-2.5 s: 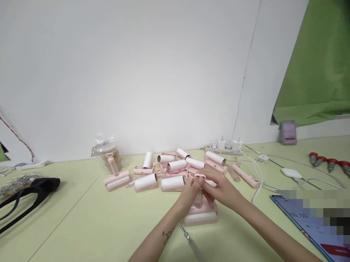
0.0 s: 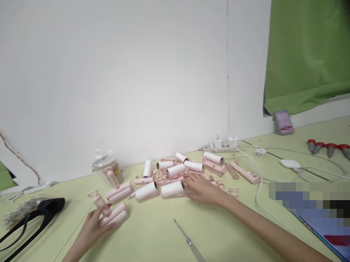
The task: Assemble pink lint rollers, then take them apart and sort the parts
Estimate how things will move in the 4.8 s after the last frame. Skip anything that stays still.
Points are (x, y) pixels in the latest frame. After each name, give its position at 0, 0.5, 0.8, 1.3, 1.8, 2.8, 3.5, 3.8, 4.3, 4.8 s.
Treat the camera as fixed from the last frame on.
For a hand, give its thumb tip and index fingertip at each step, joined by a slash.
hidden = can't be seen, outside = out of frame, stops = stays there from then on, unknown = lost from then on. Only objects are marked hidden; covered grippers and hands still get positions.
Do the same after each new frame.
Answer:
white adhesive roll: (172, 189) (177, 181) (202, 195) (217, 191) (209, 208) (202, 233) (186, 212) (194, 215) (191, 215) (172, 211)
translucent pink roller cover: (173, 196) (175, 185) (196, 198) (185, 192) (185, 200) (187, 205) stops
round pink end cap: hidden hidden hidden hidden (201, 218) hidden (207, 229) (203, 235) (200, 236) (176, 232)
left hand: (113, 220)/(110, 211) (145, 214)/(133, 198) (191, 186)/(189, 183) (182, 186)/(175, 174) (190, 202)/(182, 182) (202, 197)/(204, 195) (180, 189)/(187, 195) (184, 191)/(198, 200) (184, 191)/(195, 197) (165, 190)/(175, 196)
right hand: (190, 193)/(181, 185) (181, 185)/(179, 179) (204, 196)/(197, 202) (212, 188)/(209, 184) (207, 203)/(199, 208) (207, 198)/(201, 192) (205, 222)/(202, 218) (203, 238)/(198, 233) (201, 234)/(188, 221) (196, 191)/(186, 184)

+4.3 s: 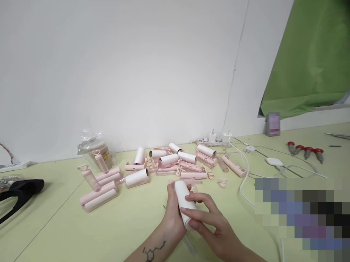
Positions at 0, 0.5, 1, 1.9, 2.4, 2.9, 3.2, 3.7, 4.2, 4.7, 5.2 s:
white adhesive roll: (185, 203) (166, 199) (151, 210) (170, 187) (180, 175) (174, 196) (183, 224) (201, 260) (193, 260) (186, 200) (186, 195)
translucent pink roller cover: (186, 194) (186, 194) (186, 194) (186, 194) (186, 194) (186, 194) (186, 194) (186, 194) (186, 194) (187, 200) (187, 205)
round pink end cap: (191, 223) (167, 218) (152, 233) (175, 204) (187, 189) hidden hidden hidden hidden hidden hidden
pink roller frame: (194, 175) (194, 175) (187, 176) (203, 161) (189, 172) (184, 203) (191, 235) outside (209, 257) (198, 198) (188, 185)
left hand: (178, 180)/(188, 186) (159, 178)/(169, 185) (146, 190)/(153, 195) unknown
right hand: (193, 222)/(182, 210) (192, 181)/(183, 173) (187, 173)/(190, 173) (197, 151)/(195, 157) (188, 162)/(183, 164) (188, 187)/(183, 176) (200, 231)/(192, 215) outside outside (196, 208)/(188, 188) (194, 190)/(187, 181)

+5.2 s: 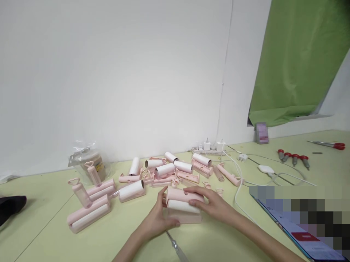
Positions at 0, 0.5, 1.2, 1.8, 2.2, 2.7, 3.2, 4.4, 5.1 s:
white adhesive roll: (183, 207) (182, 210) (178, 216) (182, 218) (182, 216) (181, 216) (181, 217) (183, 218) (183, 218)
pink roller frame: (185, 196) (182, 201) (178, 207) (183, 207) stops
translucent pink handle: (189, 183) (189, 183) (189, 183) (182, 188) (185, 188) (182, 193) stops
pink heart-shaped handle cap: (207, 185) (207, 185) (207, 185) hidden hidden hidden hidden hidden (180, 174)
left hand: (178, 222)/(167, 187) (178, 224)/(171, 194) (177, 224)/(174, 201) (177, 225)/(175, 201) (178, 225)/(176, 201) (178, 224)/(176, 201) (178, 225)/(175, 201) (170, 201)/(169, 176) (168, 172)/(189, 192)
right hand: (191, 201)/(184, 191) (188, 205)/(180, 197) (187, 211)/(176, 204) (188, 191)/(188, 187) (189, 187)/(185, 184) (190, 194)/(184, 194) (181, 193)/(187, 193) unknown

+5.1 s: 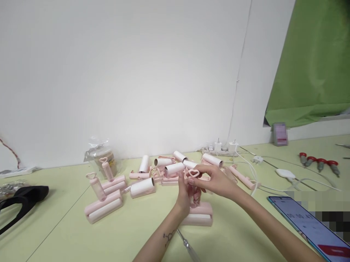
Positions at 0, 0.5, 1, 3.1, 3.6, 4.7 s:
white adhesive roll: (197, 218) (197, 217) (196, 217) hidden (102, 231) (102, 231)
translucent pink roller cover: (197, 223) (197, 221) (197, 221) hidden (102, 237) (102, 237)
pink roller frame: (198, 209) (198, 208) (197, 207) (103, 221) stops
translucent pink handle: (193, 192) (193, 193) (193, 192) (97, 206) stops
pink heart-shaped handle cap: (194, 174) (191, 175) (192, 175) (89, 190) stops
white adhesive roll: (142, 187) (142, 187) (142, 187) (154, 198) (182, 218) (203, 186)
translucent pink roller cover: (143, 194) (143, 194) (143, 194) (159, 205) (185, 230) (179, 221)
slim metal tool: (188, 246) (188, 246) (188, 246) (223, 208) (226, 211) (239, 224)
left hand: (180, 171)/(202, 192) (181, 172)/(201, 187) (195, 174)/(195, 185) (153, 205)/(156, 189) (172, 233)/(164, 206) (169, 232)/(161, 208)
right hand: (190, 178)/(192, 183) (190, 180)/(194, 185) (191, 180)/(188, 182) (211, 226)/(203, 219) (197, 228)/(191, 206) (203, 180)/(200, 172)

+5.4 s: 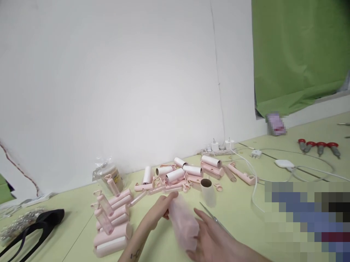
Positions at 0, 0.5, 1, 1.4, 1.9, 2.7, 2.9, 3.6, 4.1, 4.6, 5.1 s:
white adhesive roll: (208, 192) (208, 192) (208, 192) (204, 188) (200, 234) (183, 242) (185, 244) (186, 246) (164, 223) (178, 196) (177, 200)
translucent pink roller cover: (183, 221) (167, 194) (184, 210) (179, 209) stops
round pink end cap: (189, 234) (195, 221) (204, 193) (225, 175) (206, 198) (190, 220) (193, 220) hidden hidden hidden hidden
round pink end cap: (191, 240) (201, 226) (210, 197) (230, 180) (213, 203) (202, 231) (202, 229) (197, 221) (174, 210) (184, 204) (184, 210)
left hand: (175, 192)/(172, 204) (154, 196)/(151, 189) (175, 223)/(171, 205) (212, 195)/(198, 176) (207, 214)/(198, 206) (198, 220)/(195, 214) (192, 214)/(196, 213) (182, 210)/(198, 220) (164, 200)/(170, 207) unknown
right hand: (194, 207)/(179, 218) (195, 218)/(193, 215) (204, 188)/(200, 182) (227, 178)/(224, 171) (214, 195)/(207, 188) (200, 222)/(186, 205) (201, 230)/(187, 202) (199, 220)/(190, 197) (177, 208)/(172, 213) (185, 198)/(177, 199) (183, 202)/(176, 194)

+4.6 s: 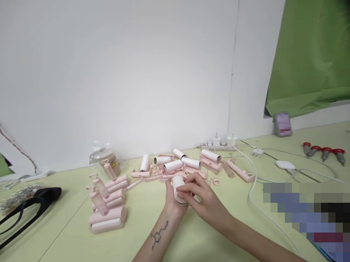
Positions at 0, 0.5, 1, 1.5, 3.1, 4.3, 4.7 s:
white adhesive roll: (179, 189) (178, 193) (164, 196) (151, 205) (179, 187) (176, 250) (166, 228)
round pink end cap: (183, 196) (181, 201) (167, 211) (157, 219) hidden hidden hidden
pink roller frame: (196, 172) (196, 172) (193, 172) (190, 172) (188, 184) (188, 260) (182, 223)
right hand: (183, 190)/(176, 190) (181, 194)/(175, 186) (186, 180)/(180, 174) (189, 170)/(190, 169) (187, 173)/(185, 177) (198, 253)/(195, 255) (188, 240)/(182, 214)

